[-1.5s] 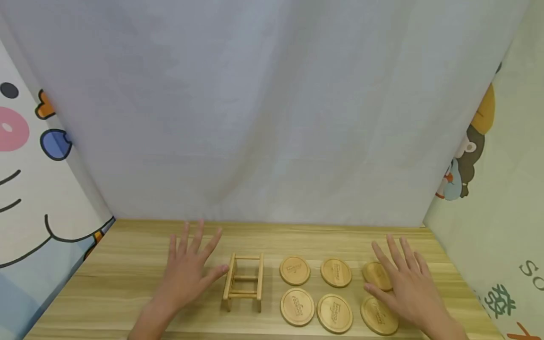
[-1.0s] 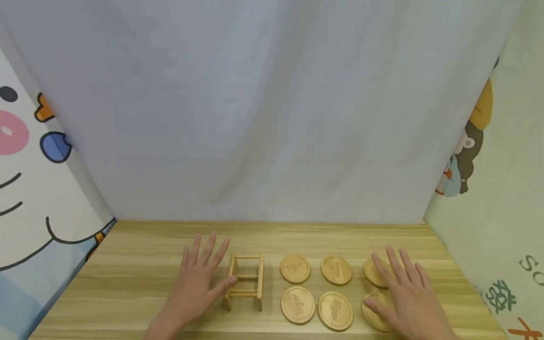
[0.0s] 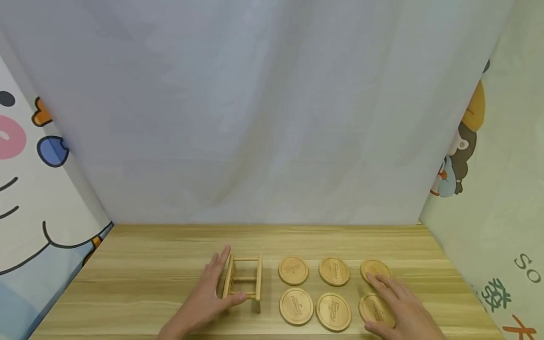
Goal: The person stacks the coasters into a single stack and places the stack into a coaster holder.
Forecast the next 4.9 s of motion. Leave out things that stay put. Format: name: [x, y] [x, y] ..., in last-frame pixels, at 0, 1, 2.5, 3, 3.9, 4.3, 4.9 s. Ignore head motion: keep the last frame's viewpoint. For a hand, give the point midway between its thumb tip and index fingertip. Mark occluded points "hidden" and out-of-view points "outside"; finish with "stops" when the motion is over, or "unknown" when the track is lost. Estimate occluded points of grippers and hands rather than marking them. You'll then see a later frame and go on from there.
round wooden coaster: [377, 312] [377, 312] [357, 308] [349, 309] [338, 310] stops
right hand: [354, 289] [355, 298] [337, 294] [329, 295] [321, 295] [319, 297] [316, 297]

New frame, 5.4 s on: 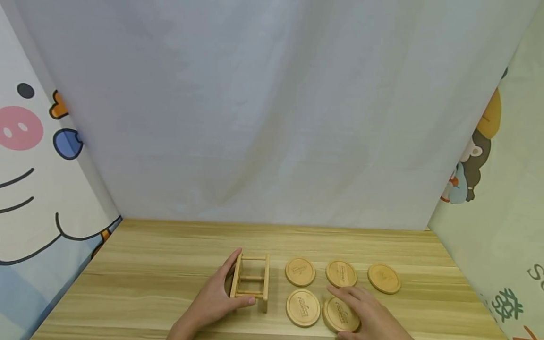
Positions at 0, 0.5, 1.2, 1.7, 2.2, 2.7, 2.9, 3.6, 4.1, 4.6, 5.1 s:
round wooden coaster: [303, 308] [303, 308] [303, 308] [303, 308] [303, 308] [303, 308] [303, 308] [304, 308] [304, 308] [306, 303] [317, 300]
right hand: [323, 300] [319, 297] [312, 295] [302, 294] [294, 295] [289, 296] [288, 295] [290, 296] [290, 296] [293, 291] [303, 289]

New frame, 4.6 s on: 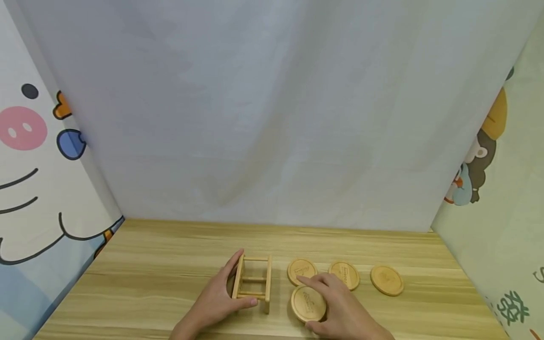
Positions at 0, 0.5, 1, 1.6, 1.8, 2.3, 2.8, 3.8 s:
round wooden coaster: [309, 304] [320, 302] [330, 305] [338, 306] [341, 306] [344, 309] stops
right hand: [295, 292] [305, 291] [315, 292] [321, 291] [324, 292] [326, 294] [329, 298] [328, 299]

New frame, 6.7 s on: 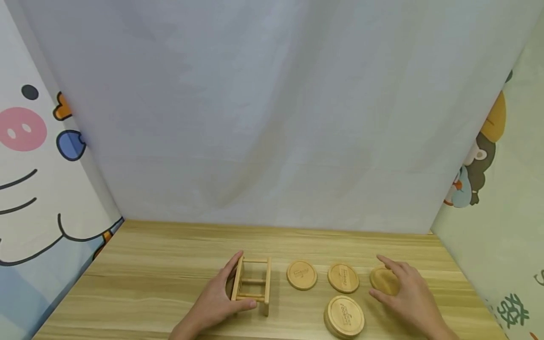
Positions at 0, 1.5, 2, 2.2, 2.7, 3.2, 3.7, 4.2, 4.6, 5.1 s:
round wooden coaster: [386, 281] [386, 281] [386, 281] [386, 281] [385, 282] [385, 282] [386, 285] [384, 289] [382, 292] [378, 295]
right hand: [364, 268] [368, 269] [368, 269] [367, 269] [368, 270] [367, 273] [367, 277] [365, 280] [362, 281] [358, 287]

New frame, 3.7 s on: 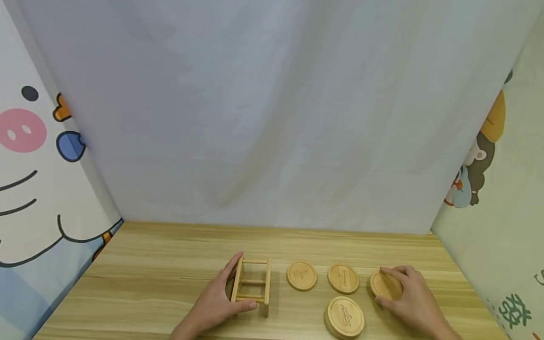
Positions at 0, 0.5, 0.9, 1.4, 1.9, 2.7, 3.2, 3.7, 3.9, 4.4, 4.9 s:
round wooden coaster: [386, 286] [384, 290] [382, 293] [378, 296] [373, 300] [362, 306] [356, 309] [350, 311] stops
right hand: [367, 278] [365, 281] [363, 282] [358, 287] [354, 290] [340, 294] [334, 297] [328, 298] stops

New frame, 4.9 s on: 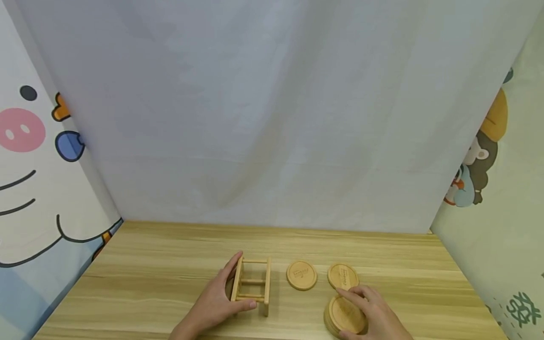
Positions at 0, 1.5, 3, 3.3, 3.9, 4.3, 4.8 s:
right hand: [328, 301] [335, 274] [330, 262] [329, 264] [326, 265] [326, 267] [326, 270]

